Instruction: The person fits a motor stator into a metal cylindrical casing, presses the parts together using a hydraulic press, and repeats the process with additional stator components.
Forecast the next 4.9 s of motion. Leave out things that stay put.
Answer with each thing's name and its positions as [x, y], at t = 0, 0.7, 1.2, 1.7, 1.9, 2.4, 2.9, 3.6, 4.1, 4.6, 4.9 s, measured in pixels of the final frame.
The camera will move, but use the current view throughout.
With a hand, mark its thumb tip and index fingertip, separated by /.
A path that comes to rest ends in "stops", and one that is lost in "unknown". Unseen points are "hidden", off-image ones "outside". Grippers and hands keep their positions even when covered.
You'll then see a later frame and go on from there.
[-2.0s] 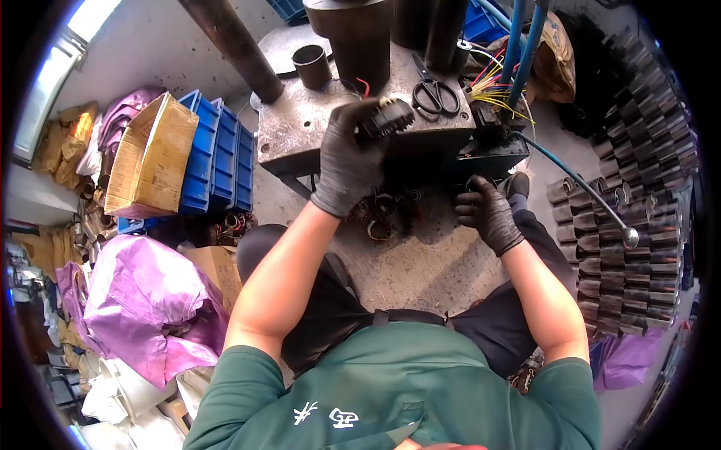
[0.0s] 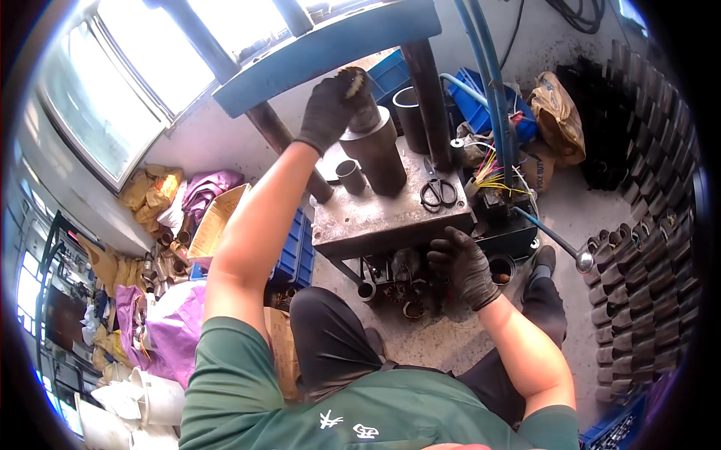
left hand: [369, 95]/[361, 88] [357, 92]/[344, 88] [357, 92]/[348, 85] [358, 93]/[351, 84] [358, 93]/[351, 86] [361, 100]/[352, 88] [360, 101]/[353, 89] [365, 98]/[357, 86] [313, 235]/[316, 230] [332, 362]/[323, 356] [341, 358]/[329, 348]
right hand: [461, 233]/[447, 230] [438, 245]/[429, 240] [439, 248]/[431, 244] [454, 253]/[442, 248] [456, 250]/[442, 246] [455, 254]/[441, 247] [448, 285]/[434, 273] [474, 247]/[463, 236] [466, 256]/[462, 237] [497, 243]/[493, 228] [596, 246]/[599, 217]

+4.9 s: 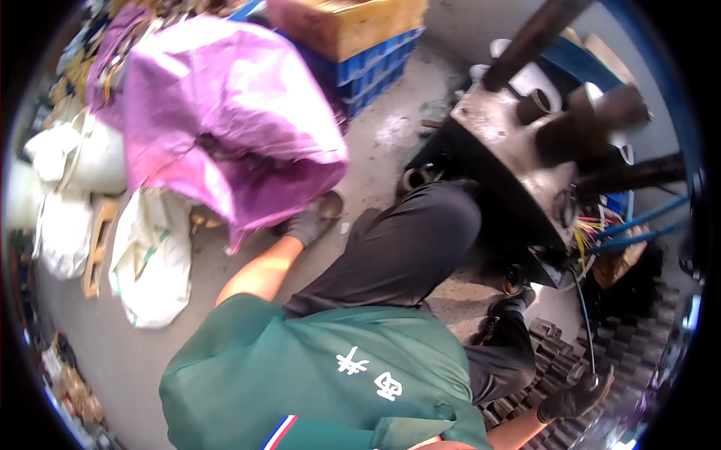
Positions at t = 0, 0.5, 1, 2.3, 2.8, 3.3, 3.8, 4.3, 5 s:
shiny cylindrical metal casing: [329, 206] [337, 193] [479, 41] [631, 61] [647, 83] [649, 88] [648, 88] [649, 97] [649, 97]
blue press lever with ball knob: [586, 321] [601, 304] [608, 294] [609, 301] [602, 316] [601, 319] [601, 318] [588, 316] [564, 318]
left hand: [324, 220]/[319, 200] [341, 206]/[328, 193] [439, 30]/[462, 33] [633, 53]/[619, 30] [649, 82]/[632, 45] [647, 86]/[630, 46] [642, 82]/[623, 42] [630, 113]/[616, 85] [627, 125]/[612, 86]
right hand: [595, 374]/[610, 365] [624, 331]/[641, 345] [632, 305]/[653, 330] [632, 303]/[650, 324] [639, 325]/[643, 320] [638, 327]/[641, 319] [635, 325]/[646, 317] [597, 344]/[609, 326] [542, 372]/[546, 357]

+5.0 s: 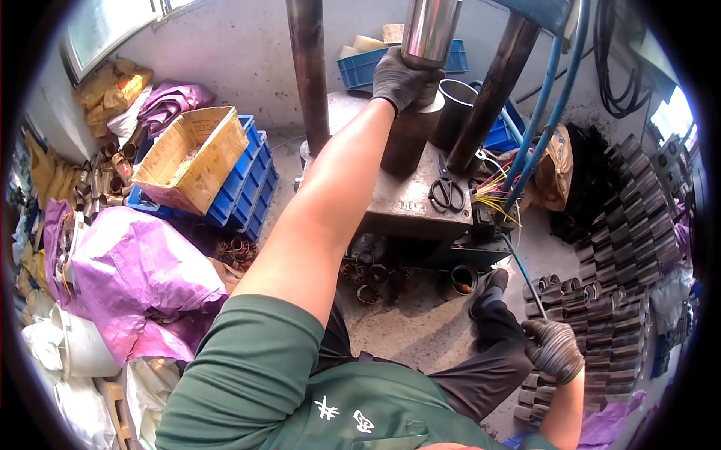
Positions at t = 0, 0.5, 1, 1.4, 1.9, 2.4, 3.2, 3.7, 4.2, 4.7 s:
blue press lever with ball knob: [526, 278] [522, 284] [528, 270] [529, 269] [540, 252] [538, 259] [523, 281] [530, 261] [545, 254] [519, 281]
right hand: [532, 340]/[527, 325] [519, 353]/[520, 347] [550, 325]/[541, 313] [545, 330]/[541, 318] [580, 253]/[579, 237] [574, 275]/[571, 252] [523, 345]/[527, 342] [555, 294]/[557, 280] [579, 255]/[585, 226] [513, 342]/[520, 345]

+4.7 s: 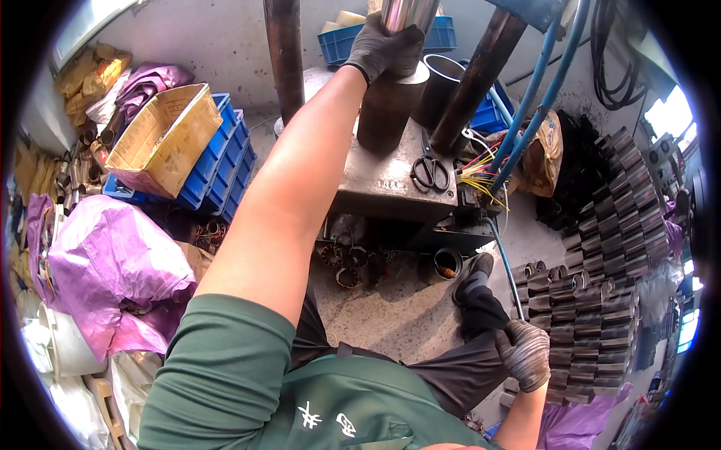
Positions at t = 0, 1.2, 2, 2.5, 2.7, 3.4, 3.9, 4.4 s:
blue press lever with ball knob: [507, 268] [516, 267] [518, 261] [518, 259] [519, 262] [521, 258] [520, 261] [544, 218]
right hand: [500, 333]/[507, 336] [511, 332]/[514, 326] [526, 322]/[522, 311] [526, 324]/[521, 311] [528, 324]/[522, 309] [533, 316]/[528, 303] [531, 320]/[523, 307] [595, 182]/[605, 155]

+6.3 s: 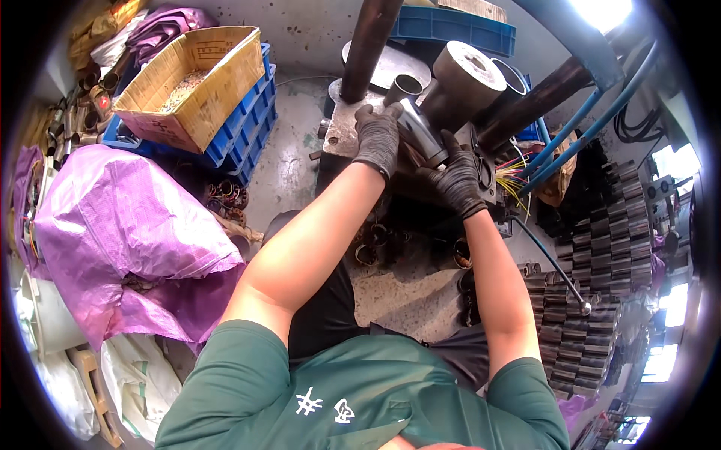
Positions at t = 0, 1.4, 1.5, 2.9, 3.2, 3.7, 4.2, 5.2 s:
shiny cylindrical metal casing: [417, 132] [425, 145] [415, 145] [403, 157] [406, 155] [372, 136] [395, 154] [434, 135]
left hand: [399, 106]/[373, 106] [419, 115]/[389, 91] [416, 114]/[392, 91] [419, 107]/[410, 103] [412, 114]/[406, 106] [395, 92]/[389, 85] [384, 95]/[381, 97] [435, 80]/[421, 61]
right hand: [417, 169]/[443, 139] [427, 166]/[415, 156] [423, 165]/[412, 157] [424, 166]/[416, 175] [430, 165]/[421, 176] [435, 203]/[422, 205] [388, 180]/[411, 172] [436, 166]/[437, 152]

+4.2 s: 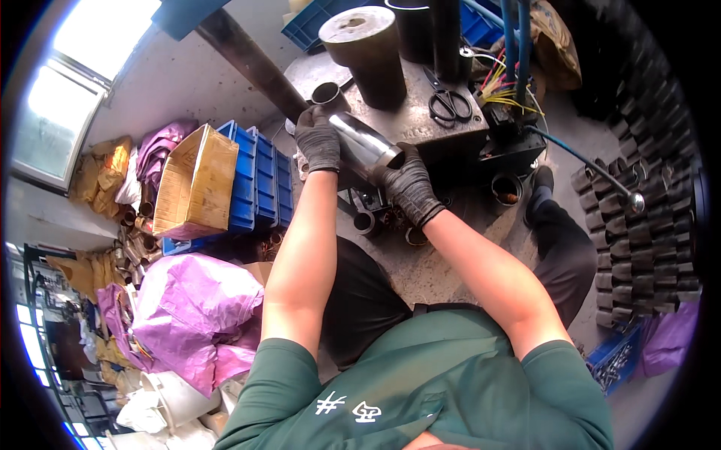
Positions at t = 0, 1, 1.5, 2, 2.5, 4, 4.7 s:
shiny cylindrical metal casing: [363, 144] [366, 112] [369, 134] stops
left hand: [321, 106]/[323, 107] [328, 72]/[313, 64] [354, 87]/[344, 89] [344, 97]/[339, 95] [352, 85]/[341, 92] [352, 92]/[348, 92] [350, 93]/[341, 98]
right hand: [364, 171]/[392, 149] [378, 139]/[390, 120] [371, 143]/[384, 145] [369, 144]/[387, 147] [374, 149]/[391, 151] [374, 169]/[370, 160] [370, 157]/[371, 142]

